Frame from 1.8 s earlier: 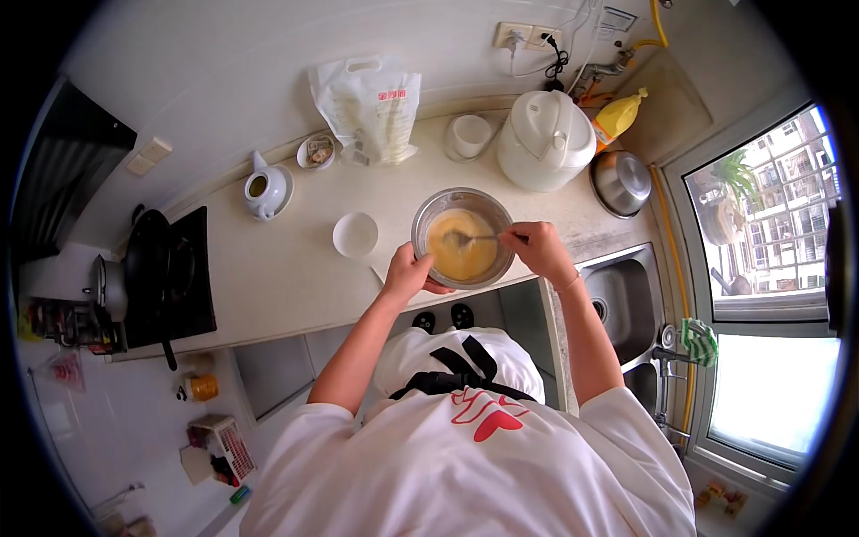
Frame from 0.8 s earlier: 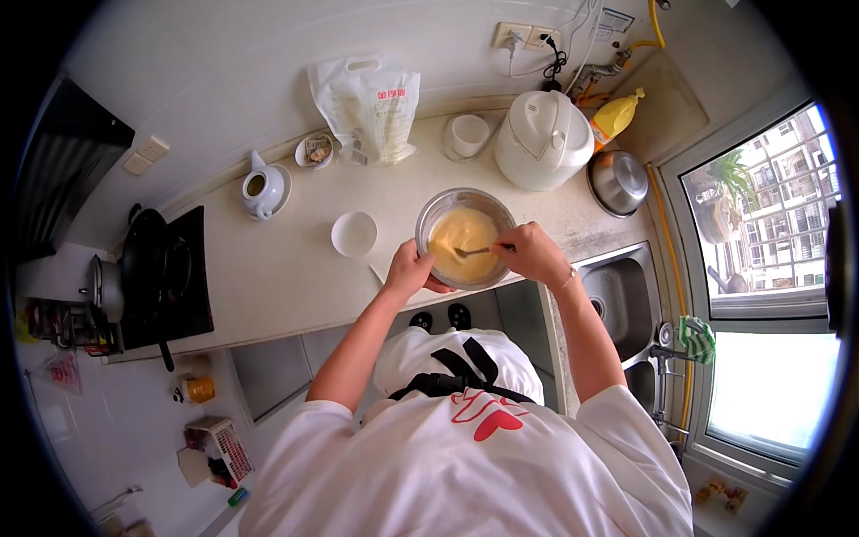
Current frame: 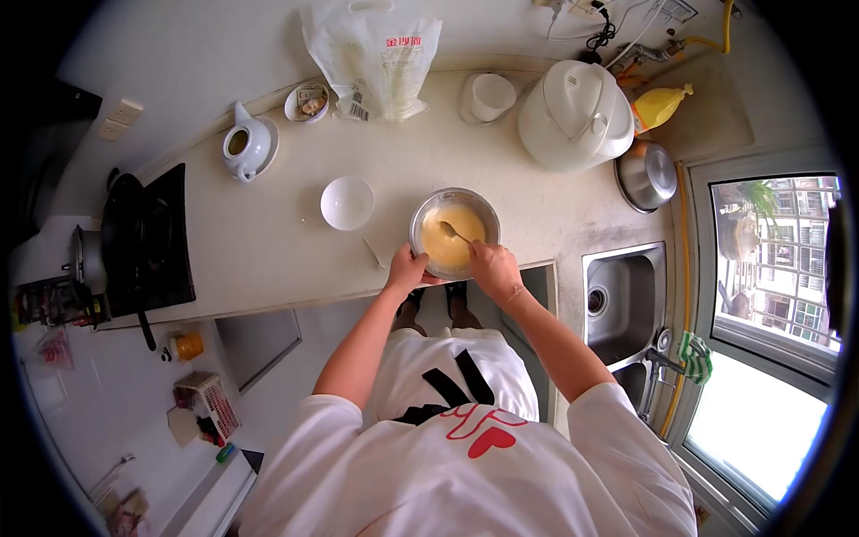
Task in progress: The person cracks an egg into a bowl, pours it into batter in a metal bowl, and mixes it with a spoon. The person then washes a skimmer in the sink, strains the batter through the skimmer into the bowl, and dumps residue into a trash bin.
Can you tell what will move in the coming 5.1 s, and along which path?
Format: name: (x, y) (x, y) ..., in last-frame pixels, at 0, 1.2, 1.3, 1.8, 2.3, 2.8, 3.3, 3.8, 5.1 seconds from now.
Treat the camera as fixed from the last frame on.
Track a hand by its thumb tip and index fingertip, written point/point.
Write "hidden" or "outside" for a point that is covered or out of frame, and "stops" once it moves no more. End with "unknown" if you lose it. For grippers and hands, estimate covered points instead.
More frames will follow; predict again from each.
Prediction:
metal spoon: (458, 236) (482, 234) (467, 240) (461, 241) (464, 247) (471, 237) (479, 228) (476, 239) (467, 248)
right hand: (478, 248)/(480, 251) (492, 259)/(490, 260) (483, 263)/(482, 264) (480, 250)/(483, 256) (488, 240)/(490, 246) (493, 238)/(496, 243) (493, 238)/(496, 242) (490, 243)/(492, 249) (479, 258)/(482, 263)

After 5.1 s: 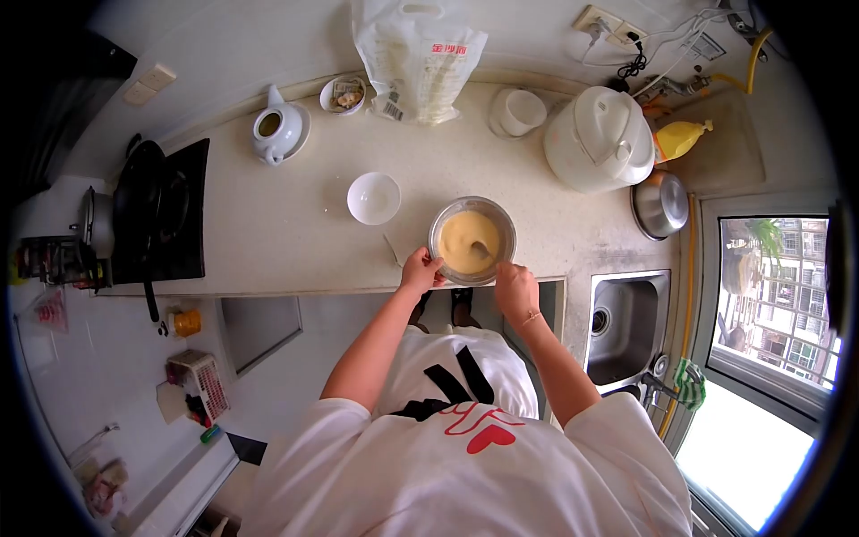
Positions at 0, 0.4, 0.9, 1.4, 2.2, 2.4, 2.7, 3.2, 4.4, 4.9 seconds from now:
metal spoon: (487, 255) (499, 251) (485, 239) (484, 232) (483, 251) (498, 251) (473, 253) (471, 238) (489, 247) (485, 265)
gray cabinet door: (259, 329) (259, 329) (259, 329) (253, 329) (269, 331) (279, 312) hidden hidden hidden hidden
left hand: (441, 258)/(436, 261) (440, 261)/(428, 271) (399, 282)/(392, 286) (276, 340)/(268, 338) (255, 331)/(246, 339) (269, 314)/(264, 319) (292, 299)/(276, 292) (427, 270)/(426, 268) (414, 280)/(412, 285) (463, 284)/(456, 296)
right hand: (498, 266)/(500, 271) (513, 271)/(513, 271) (501, 251)/(504, 258) (496, 237)/(500, 243) (492, 266)/(495, 263) (501, 260)/(504, 263) (483, 261)/(484, 265) (479, 262)/(480, 260) (498, 268)/(500, 270) (506, 289)/(518, 287)

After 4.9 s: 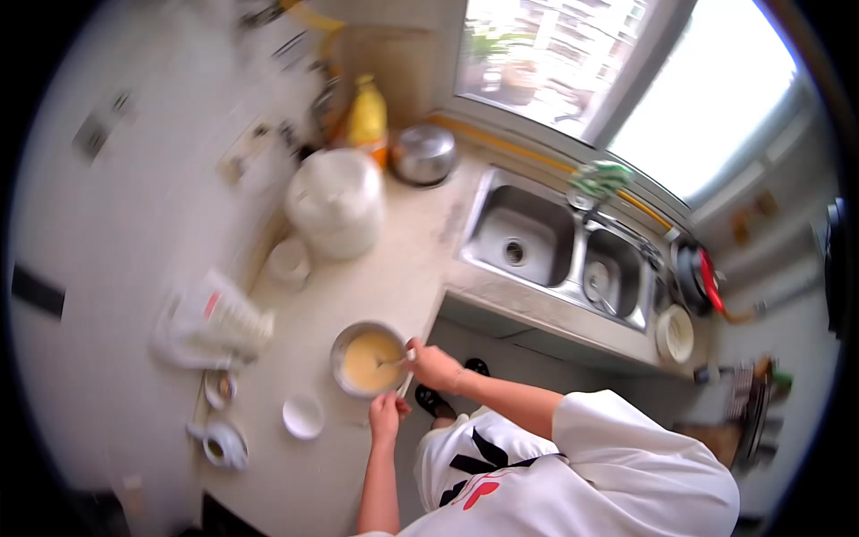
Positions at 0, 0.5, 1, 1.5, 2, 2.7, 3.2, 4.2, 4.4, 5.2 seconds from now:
metal skimmer with green handle: hidden (717, 305) (717, 305) (724, 296) (752, 284) (612, 264) (577, 253) (559, 239) (567, 233) (525, 231)
left hand: (392, 391)/(401, 400) (504, 338)/(505, 350) (624, 348)/(621, 352) (615, 360)/(610, 362) (629, 350)/(625, 351) (552, 240)/(546, 239) (541, 223)/(534, 216) (544, 227)/(541, 228) (543, 210)/(538, 211) (524, 216)/(528, 216)
right hand: (409, 361)/(416, 347) (617, 354)/(622, 348) (724, 323)/(730, 319) (723, 305)/(725, 309) (750, 311)/(749, 318) (659, 256)/(656, 273) (621, 223)/(618, 211) (569, 226)/(563, 225) (577, 220)/(566, 220) (550, 189)/(549, 191)

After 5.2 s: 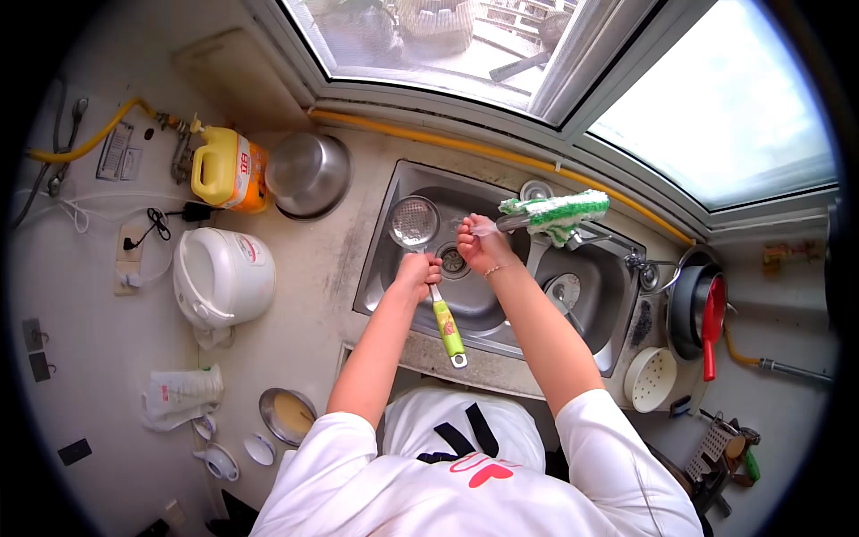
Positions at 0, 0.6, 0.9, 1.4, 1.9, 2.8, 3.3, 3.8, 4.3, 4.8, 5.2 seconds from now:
metal skimmer with green handle: (431, 282) (442, 282) (403, 292) (406, 310) (438, 345) (289, 509) (276, 491) stops
left hand: (431, 258)/(438, 257) (442, 273)/(449, 273) (409, 255)/(403, 239) (407, 282)/(396, 258) (443, 309)/(426, 282) (276, 500)/(277, 503) (271, 482)/(265, 483) (284, 483)/(274, 492) (327, 512)/(318, 519) (351, 522)/(341, 530) (358, 517)/(348, 525)
right hand: (471, 215)/(465, 223) (566, 252)/(567, 253) (590, 223)/(599, 227) (592, 270)/(589, 261) (571, 313)/(587, 291) (320, 416)/(316, 399) (298, 419)/(313, 408) (298, 416)/(308, 413) (291, 420)/(299, 415) (287, 414)/(294, 408) (295, 418)/(306, 414)

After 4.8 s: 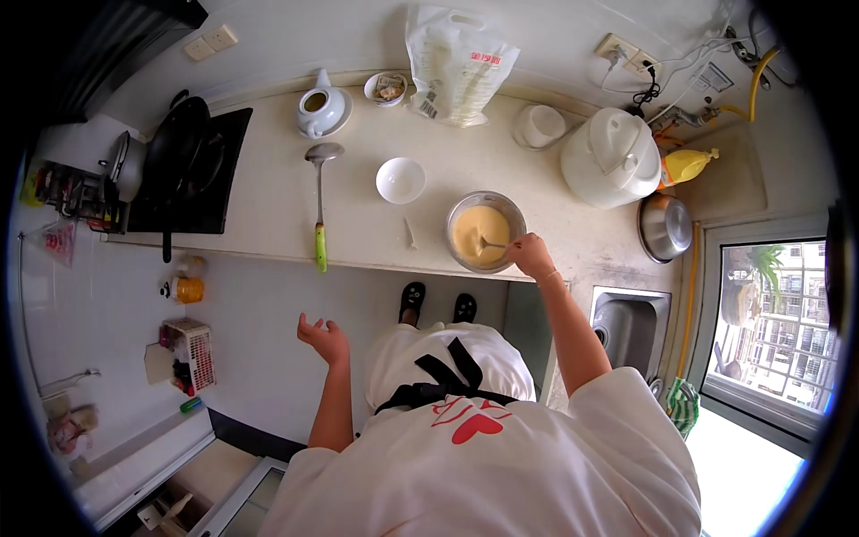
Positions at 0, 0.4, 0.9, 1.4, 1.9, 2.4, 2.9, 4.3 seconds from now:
metal spoon: (494, 244) (500, 256) (504, 229) (501, 240) (500, 249) (490, 252) (492, 239) (501, 240)
left hand: (327, 324)/(303, 314) (330, 328)/(308, 316) (326, 327)/(303, 317) (328, 327)/(301, 319) (332, 325)/(303, 316) (332, 333)/(303, 325) (332, 340)/(303, 333) (337, 341)/(310, 335)
right hand: (513, 241)/(515, 246) (516, 254)/(521, 265) (518, 237)/(521, 245) (515, 255)/(517, 262) (513, 258)/(516, 268) (510, 250)/(512, 258) (516, 247)/(517, 258) (522, 252)/(523, 263)

